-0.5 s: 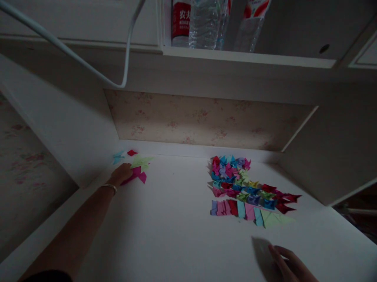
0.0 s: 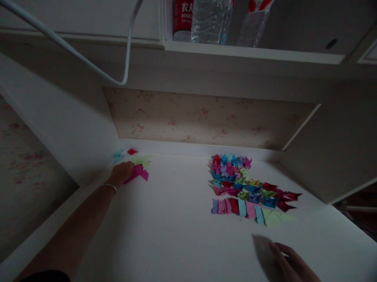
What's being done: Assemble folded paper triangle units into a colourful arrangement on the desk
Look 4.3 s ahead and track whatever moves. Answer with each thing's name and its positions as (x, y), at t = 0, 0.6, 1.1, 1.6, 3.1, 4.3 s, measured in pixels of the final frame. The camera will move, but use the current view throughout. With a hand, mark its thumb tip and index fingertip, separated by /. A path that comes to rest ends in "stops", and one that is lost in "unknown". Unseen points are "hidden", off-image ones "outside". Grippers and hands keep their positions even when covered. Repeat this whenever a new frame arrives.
large light green paper pinwheel: (140, 161) (178, 183) (234, 260) (235, 259) (226, 250) (226, 250)
large magenta paper pinwheel: (137, 172) (137, 172) (137, 172) (137, 172) (124, 173) (253, 260)
left hand: (135, 167)/(134, 169) (165, 201)/(164, 203) outside outside/(229, 269) (165, 209)/(167, 215) (168, 203)/(161, 214)

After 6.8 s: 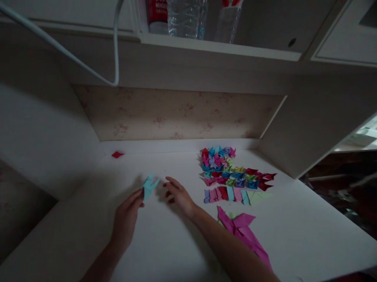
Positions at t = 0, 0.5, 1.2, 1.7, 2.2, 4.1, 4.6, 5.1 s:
small light blue origami piece: (150, 186) (182, 195) (213, 171) (242, 158) (235, 159) stops
small red origami piece: (117, 154) (117, 154) (117, 154) (117, 154) (117, 154) (119, 153) (137, 165) (164, 184)
left hand: (143, 195)/(146, 190) (178, 202)/(183, 197) (187, 214)/(190, 212) (186, 210)/(188, 212) (186, 207)/(187, 210) (122, 157)/(122, 155) unknown

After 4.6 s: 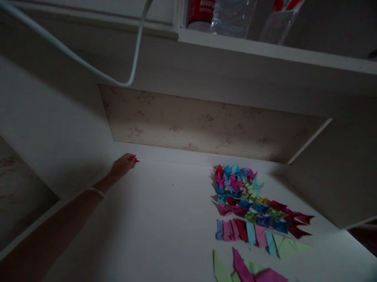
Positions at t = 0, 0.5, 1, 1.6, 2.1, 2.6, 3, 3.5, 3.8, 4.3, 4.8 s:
small red origami piece: (145, 173) (172, 206) (212, 231) (321, 224) (310, 224) (300, 224) stops

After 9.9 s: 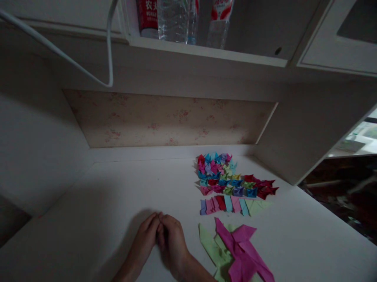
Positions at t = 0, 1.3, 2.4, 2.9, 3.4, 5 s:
left hand: (162, 215)/(164, 217) (163, 216)/(163, 224) (162, 216)/(162, 225) (162, 216)/(163, 224) (170, 228)/(168, 241) unknown
right hand: (162, 216)/(161, 233) (162, 215)/(160, 233) (162, 214)/(160, 231) (162, 214)/(160, 232) (171, 251)/(173, 270) (252, 216)/(251, 204)

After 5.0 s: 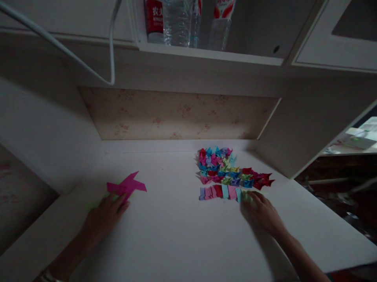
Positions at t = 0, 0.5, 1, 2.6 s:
large light green paper pinwheel: hidden hidden (101, 168) (92, 172)
large magenta paper pinwheel: hidden hidden (124, 158) (117, 161)
bunch of colourful folded paper triangles: (231, 193) (223, 191) (224, 191) (184, 193)
right hand: (246, 203)/(247, 193) (227, 199)/(229, 187) (242, 199)/(240, 188) (195, 201)/(193, 199)

